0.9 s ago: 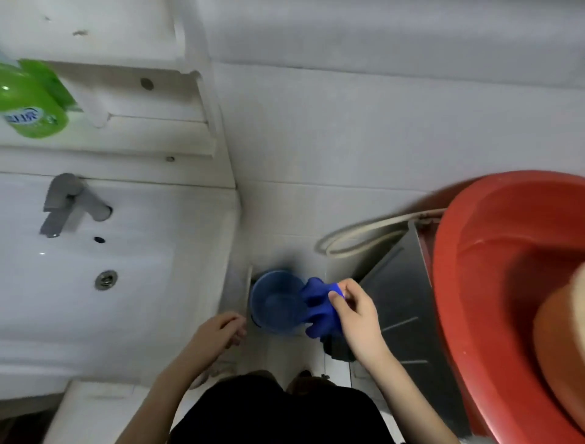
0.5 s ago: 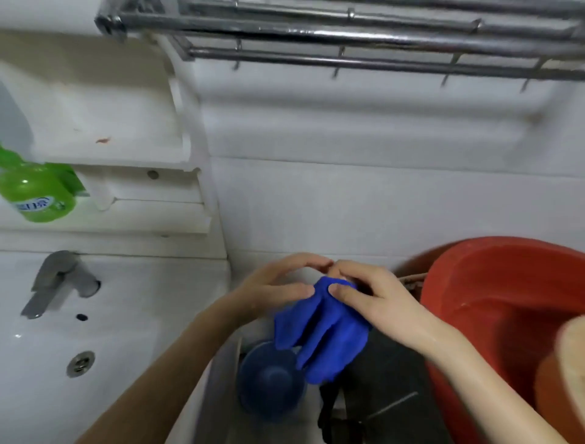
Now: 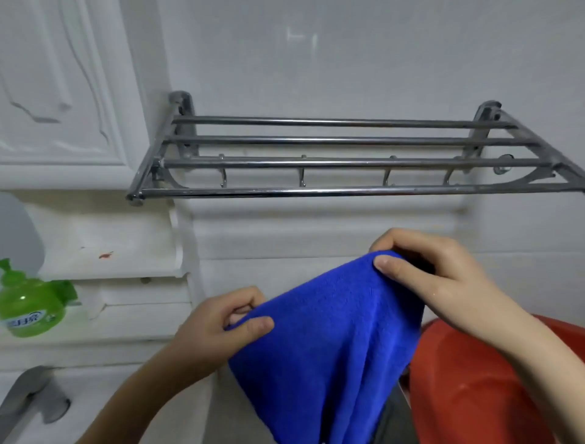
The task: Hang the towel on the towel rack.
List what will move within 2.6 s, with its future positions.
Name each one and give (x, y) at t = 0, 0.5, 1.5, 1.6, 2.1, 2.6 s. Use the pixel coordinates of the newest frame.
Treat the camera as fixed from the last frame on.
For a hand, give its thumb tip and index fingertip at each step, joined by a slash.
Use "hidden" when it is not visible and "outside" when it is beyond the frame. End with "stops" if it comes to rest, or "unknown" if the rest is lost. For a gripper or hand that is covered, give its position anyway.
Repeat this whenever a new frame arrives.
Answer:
blue towel: (329, 348) (318, 238) (319, 245) (320, 225) (329, 261) (323, 240)
left hand: (277, 321)/(264, 335) (270, 111)/(268, 113) (245, 151)/(247, 149) (244, 145)/(247, 142) (244, 172)/(251, 178) (244, 171)/(250, 172)
right hand: (373, 259)/(374, 274) (399, 92)/(398, 95) (401, 141)/(399, 150) (396, 130)/(393, 136) (395, 175)/(392, 189) (387, 173)/(382, 188)

